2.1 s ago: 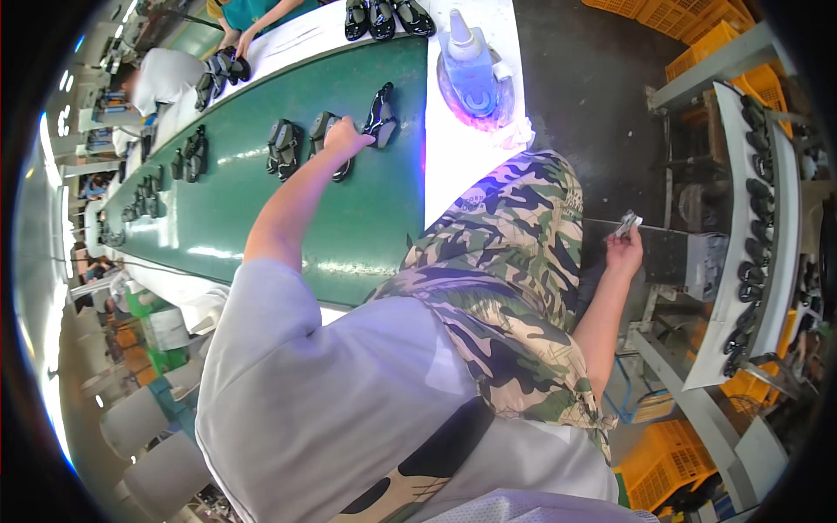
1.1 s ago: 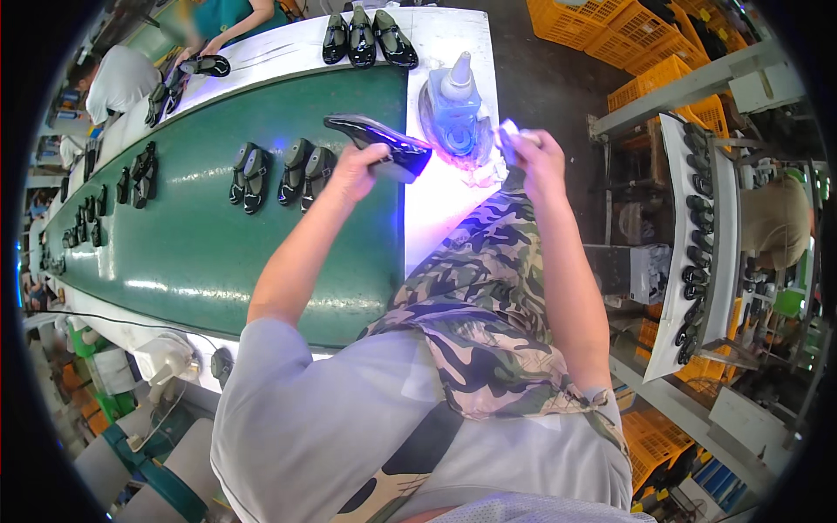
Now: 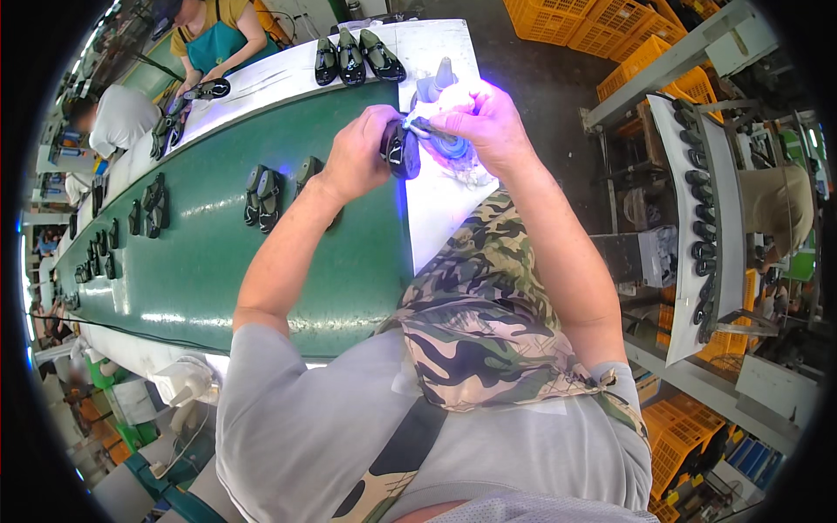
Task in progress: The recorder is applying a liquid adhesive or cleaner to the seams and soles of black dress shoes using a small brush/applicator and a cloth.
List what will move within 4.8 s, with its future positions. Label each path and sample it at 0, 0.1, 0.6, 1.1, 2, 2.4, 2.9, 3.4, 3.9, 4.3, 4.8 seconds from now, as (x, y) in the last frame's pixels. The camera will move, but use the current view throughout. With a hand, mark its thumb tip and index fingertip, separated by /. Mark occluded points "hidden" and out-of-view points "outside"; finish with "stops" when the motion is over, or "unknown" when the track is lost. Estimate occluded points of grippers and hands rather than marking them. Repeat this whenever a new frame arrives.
small applicator brush with white cloth: (438, 122) (435, 119) (430, 113) (439, 152) (525, 157) (623, 205) (595, 236) (595, 225) (592, 224) (593, 226) (584, 218)
glossy black strap shoe: (400, 148) (403, 147) (396, 167) (404, 155) (513, 141) (731, 199) (821, 294) (768, 240) (728, 161) hidden hidden
glossy black strap shoe: (321, 199) (321, 199) (321, 199) (321, 199) (321, 199) (321, 199) (321, 199) (321, 199) (321, 199) (321, 199) (357, 197)
left hand: (396, 149)/(397, 118) (398, 165)/(397, 129) (400, 190)/(406, 156) (393, 147)/(402, 144) (460, 127)/(469, 109) (643, 140)/(646, 92) (804, 263)/(820, 241) (732, 193)/(747, 176) (700, 123)/(712, 119) (488, 127)/(481, 109) (373, 189)/(352, 178)
right hand: (436, 120)/(442, 111) (436, 115)/(452, 115) (429, 115)/(447, 112) (437, 157)/(455, 149) (521, 163)/(535, 162) (623, 208)/(622, 209) (599, 234)/(598, 239) (597, 224)/(595, 228) (591, 224)/(594, 229) (598, 228)/(596, 228) (593, 216)/(591, 218)

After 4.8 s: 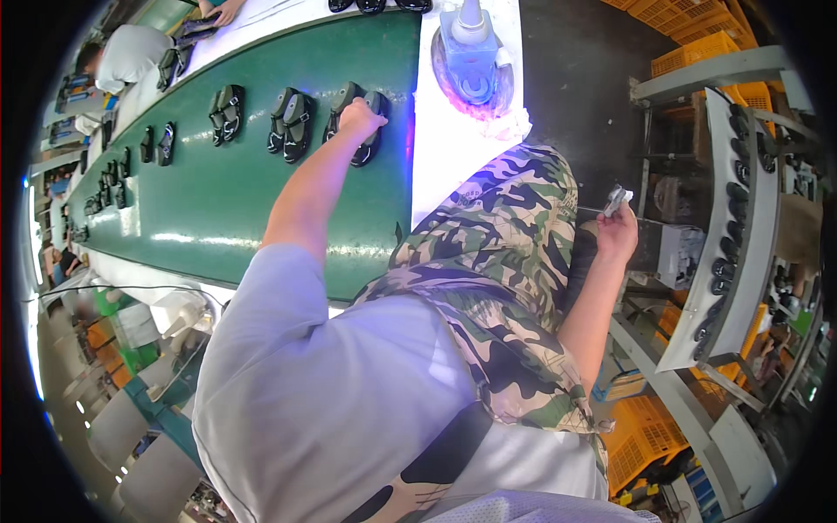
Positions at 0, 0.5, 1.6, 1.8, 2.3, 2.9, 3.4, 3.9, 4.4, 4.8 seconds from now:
small applicator brush with white cloth: (616, 201) (604, 155) (545, 99) (531, 104) (548, 100) (532, 114) (556, 156) (587, 165) (650, 187) (630, 212)
glossy black strap shoe: (369, 128) (348, 206) (470, 159) (474, 164) (492, 128) (499, 148) (518, 132) (605, 140) (757, 218) (800, 219)
left hand: (384, 123)/(363, 109) (348, 245)/(353, 208) (471, 133)/(472, 95) (475, 133)/(479, 95) (472, 142)/(483, 98) (471, 163)/(490, 134) (481, 122)/(492, 98) (536, 132)/(537, 94) (673, 160)/(684, 125) (795, 196)/(806, 181)
right hand: (626, 203)/(624, 203) (613, 156)/(612, 156) (538, 97)/(555, 97) (528, 102)/(541, 98) (541, 101)/(562, 103) (530, 121)/(549, 123) (547, 166)/(563, 166) (586, 164)/(595, 170) (650, 188)/(649, 192) (630, 208)/(629, 214)

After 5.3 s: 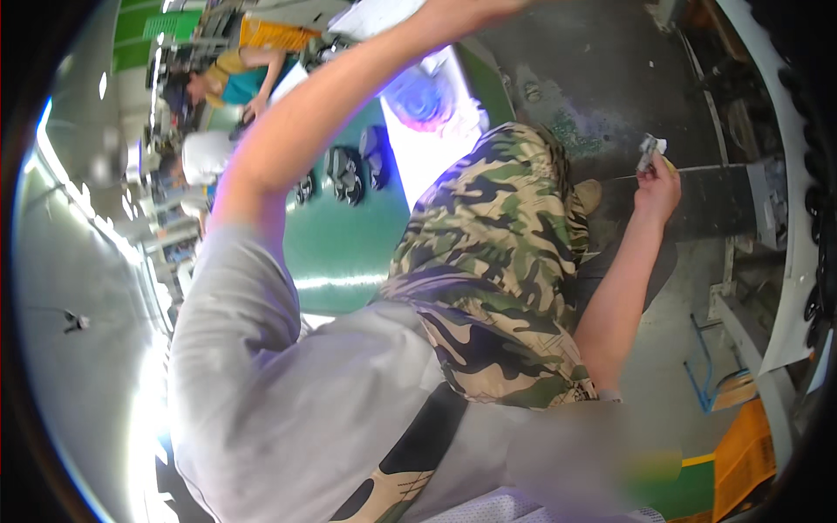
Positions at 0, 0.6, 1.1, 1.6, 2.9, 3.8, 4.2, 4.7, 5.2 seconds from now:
small applicator brush with white cloth: (651, 154) (630, 162) (595, 128) (381, 86) (323, 146) (306, 121) (303, 127) (320, 134) (332, 156)
glossy black strap shoe: (375, 156) (399, 143) (363, 140) (322, 171) (314, 169) (329, 155) (330, 180) (324, 183) (331, 173)
left hand: (515, 17)/(514, 4) (385, 142)/(406, 130) (371, 154)/(375, 135) (334, 153)/(305, 149) (318, 160)/(296, 153) (339, 175)/(325, 148) (339, 206)/(345, 168) (326, 189)/(346, 168) (325, 169)/(344, 162)
right hand: (660, 151)/(664, 154) (637, 161)/(644, 166) (601, 127)/(614, 127) (383, 91)/(394, 77) (324, 151)/(330, 134) (302, 128)/(311, 116) (303, 130)/(313, 122) (323, 134)/(331, 129) (333, 159)/(340, 149)

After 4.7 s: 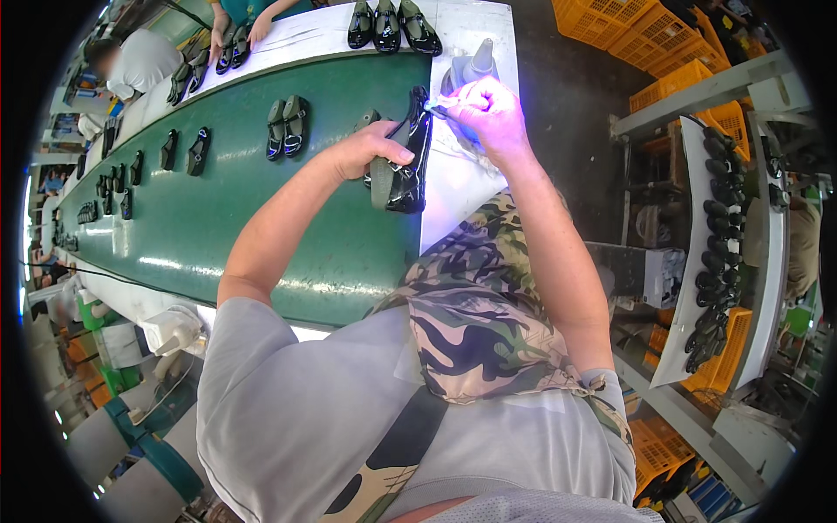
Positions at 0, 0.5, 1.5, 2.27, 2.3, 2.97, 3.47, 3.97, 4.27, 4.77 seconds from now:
small applicator brush with white cloth: (451, 103) (442, 131) (456, 145) (575, 199) (579, 207) (590, 231) (595, 226) (600, 232) (593, 211) (548, 155)
glossy black strap shoe: (405, 150) (406, 143) (400, 137) (547, 134) (569, 133) hidden hidden hidden hidden hidden
glossy black strap shoe: (384, 155) (384, 155) (384, 155) (384, 155) (384, 155) (384, 155) (384, 155) (413, 145) (365, 135) (331, 158)
glossy black strap shoe: (332, 140) (332, 140) (332, 140) (332, 140) (332, 140) (332, 140) (332, 140) (394, 143) (349, 147) (308, 162)
left hand: (409, 158)/(422, 147) (402, 136)/(415, 139) (385, 119)/(415, 120) (545, 127)/(557, 110) (572, 129)/(579, 108) (796, 249)/(807, 228) (472, 103)/(457, 85) (414, 154)/(400, 125) (361, 149)/(369, 123) (309, 194)/(318, 186)
right hand: (452, 105)/(475, 110) (441, 134)/(460, 131) (455, 153)/(472, 146) (576, 194)/(583, 196) (578, 202)/(585, 204) (588, 230)/(592, 235) (599, 228)/(601, 229) (605, 234)/(607, 234) (600, 211)/(604, 211) (546, 154)/(554, 154)

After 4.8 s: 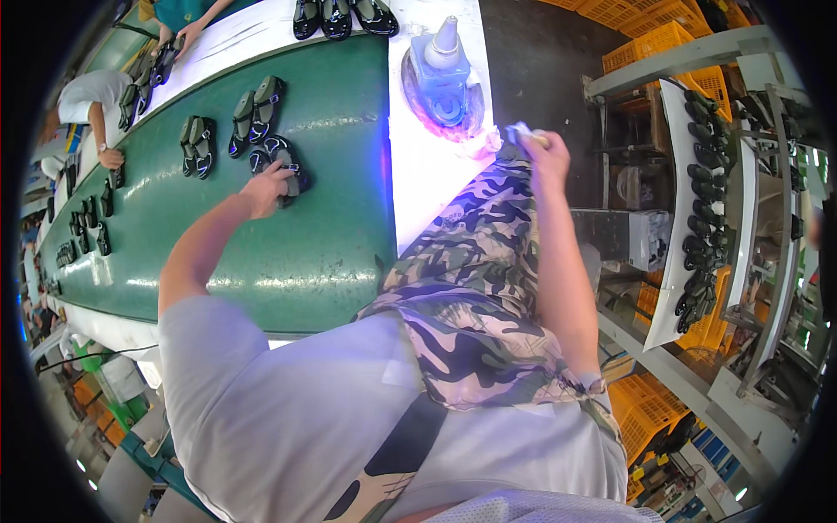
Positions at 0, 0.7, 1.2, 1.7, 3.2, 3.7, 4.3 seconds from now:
small applicator brush with white cloth: (524, 136) (457, 109) (467, 112) (484, 105) (476, 105) (457, 143) (492, 150)
glossy black strap shoe: (288, 166) (325, 162) (326, 176) (373, 153) (419, 164) (418, 154) (426, 134)
glossy black strap shoe: (265, 171) (286, 165) stops
left hand: (273, 204)/(281, 193) (326, 186)/(312, 160) (331, 191)/(313, 178) (376, 142)/(367, 110) (411, 199)/(418, 157) (413, 151)/(421, 143) (402, 114)/(417, 106)
right hand: (523, 136)/(531, 134) (457, 112)/(453, 110) (468, 116)/(474, 116) (485, 99)/(494, 97) (474, 114)/(492, 111) (456, 148)/(473, 145) (490, 155)/(502, 150)

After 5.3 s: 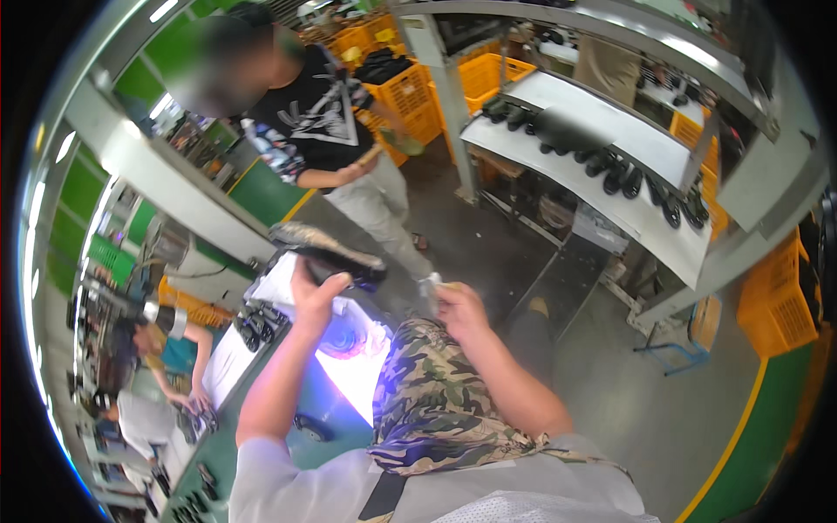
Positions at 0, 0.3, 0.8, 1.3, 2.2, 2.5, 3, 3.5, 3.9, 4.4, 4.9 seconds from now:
small applicator brush with white cloth: (433, 289) (463, 306) (434, 322) (415, 325) (464, 311) (459, 302) (391, 321) (322, 339) (329, 330) (323, 339) (298, 334)
glossy black strap shoe: (330, 255) (349, 265) (288, 239) (270, 36) hidden hidden hidden hidden hidden hidden hidden
glossy black strap shoe: (311, 428) (311, 428) (311, 428) (311, 428) (311, 428) (311, 428) (338, 415) (328, 382) (348, 386) (349, 361) (347, 365)
left hand: (345, 278)/(325, 247) (364, 288)/(348, 260) (305, 265)/(282, 220) (284, 25)/(272, 18) (500, 82)/(488, 55) (311, 375)/(299, 374) (332, 408)/(332, 416) (319, 395)/(300, 378) (317, 380)/(300, 364) (323, 367)/(308, 346) (326, 397)/(326, 374)
right hand: (436, 288)/(440, 287) (467, 299)/(471, 298) (436, 321)/(443, 319) (415, 325)/(423, 321) (463, 314)/(469, 307) (464, 298)/(465, 298) (393, 314)/(395, 313) (323, 341)/(325, 334) (328, 330)/(333, 322) (321, 339)/(326, 330) (300, 337)/(305, 327)

